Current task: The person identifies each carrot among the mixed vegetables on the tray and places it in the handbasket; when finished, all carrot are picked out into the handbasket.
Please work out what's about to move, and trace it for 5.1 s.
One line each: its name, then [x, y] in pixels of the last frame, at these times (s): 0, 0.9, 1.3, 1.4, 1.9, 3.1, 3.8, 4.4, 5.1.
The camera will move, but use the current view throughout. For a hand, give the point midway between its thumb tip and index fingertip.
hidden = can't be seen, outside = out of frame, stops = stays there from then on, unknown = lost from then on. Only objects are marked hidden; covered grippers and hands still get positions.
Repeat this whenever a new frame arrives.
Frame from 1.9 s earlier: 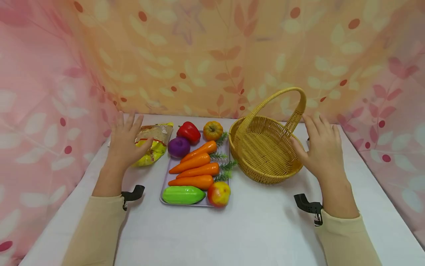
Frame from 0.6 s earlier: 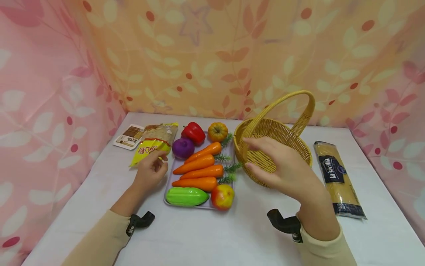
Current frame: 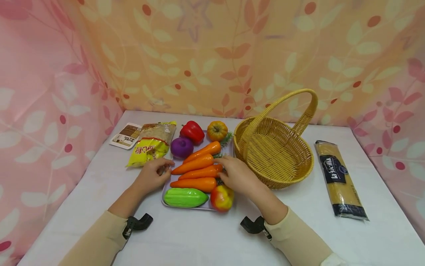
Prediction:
orange toy carrot: [203, 172] [201, 164] [209, 154] [219, 150] [289, 134] [309, 137] [277, 140] [274, 145] [275, 146]
right hand: [215, 168] [216, 165] [229, 159] [240, 156] [311, 151] [321, 147] [285, 149] [289, 148] [293, 137]

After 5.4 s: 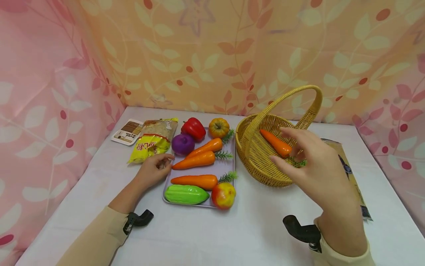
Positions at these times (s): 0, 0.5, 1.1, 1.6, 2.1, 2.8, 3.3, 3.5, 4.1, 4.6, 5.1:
orange toy carrot: [197, 181] [197, 181] [197, 181] [197, 183] [196, 182] [208, 160] [268, 146] [299, 142] [308, 139] [272, 142] [268, 144]
right hand: [274, 146] [222, 168] [208, 176] [208, 175] [206, 179] [227, 163] [289, 154] [319, 151] [320, 146] [277, 146] [274, 149]

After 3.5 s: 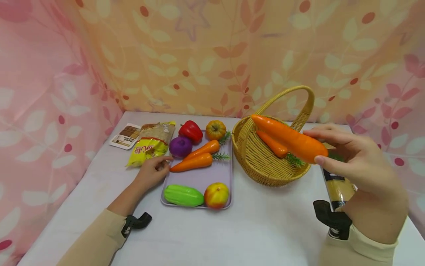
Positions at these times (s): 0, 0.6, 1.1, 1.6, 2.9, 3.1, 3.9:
orange toy carrot: [292, 140] [301, 136] [267, 142] [264, 144] [256, 147] stops
orange toy carrot: [193, 163] [193, 163] [193, 163] [193, 163] [193, 163] [193, 162] [204, 162]
right hand: [311, 148] [313, 144] [273, 146] [270, 149] [203, 158] [205, 159] [216, 167]

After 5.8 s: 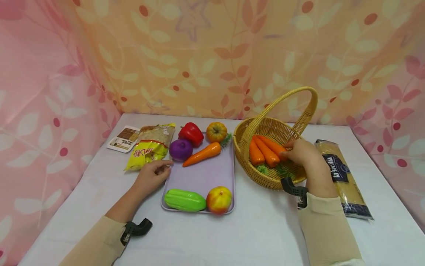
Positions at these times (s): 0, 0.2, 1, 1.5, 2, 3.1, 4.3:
orange toy carrot: [205, 154] [205, 154] [205, 154] [205, 154] [205, 154] [218, 171] [298, 138]
right hand: [282, 151] [274, 154] [294, 129] [225, 146] [209, 153] [228, 171] [312, 140]

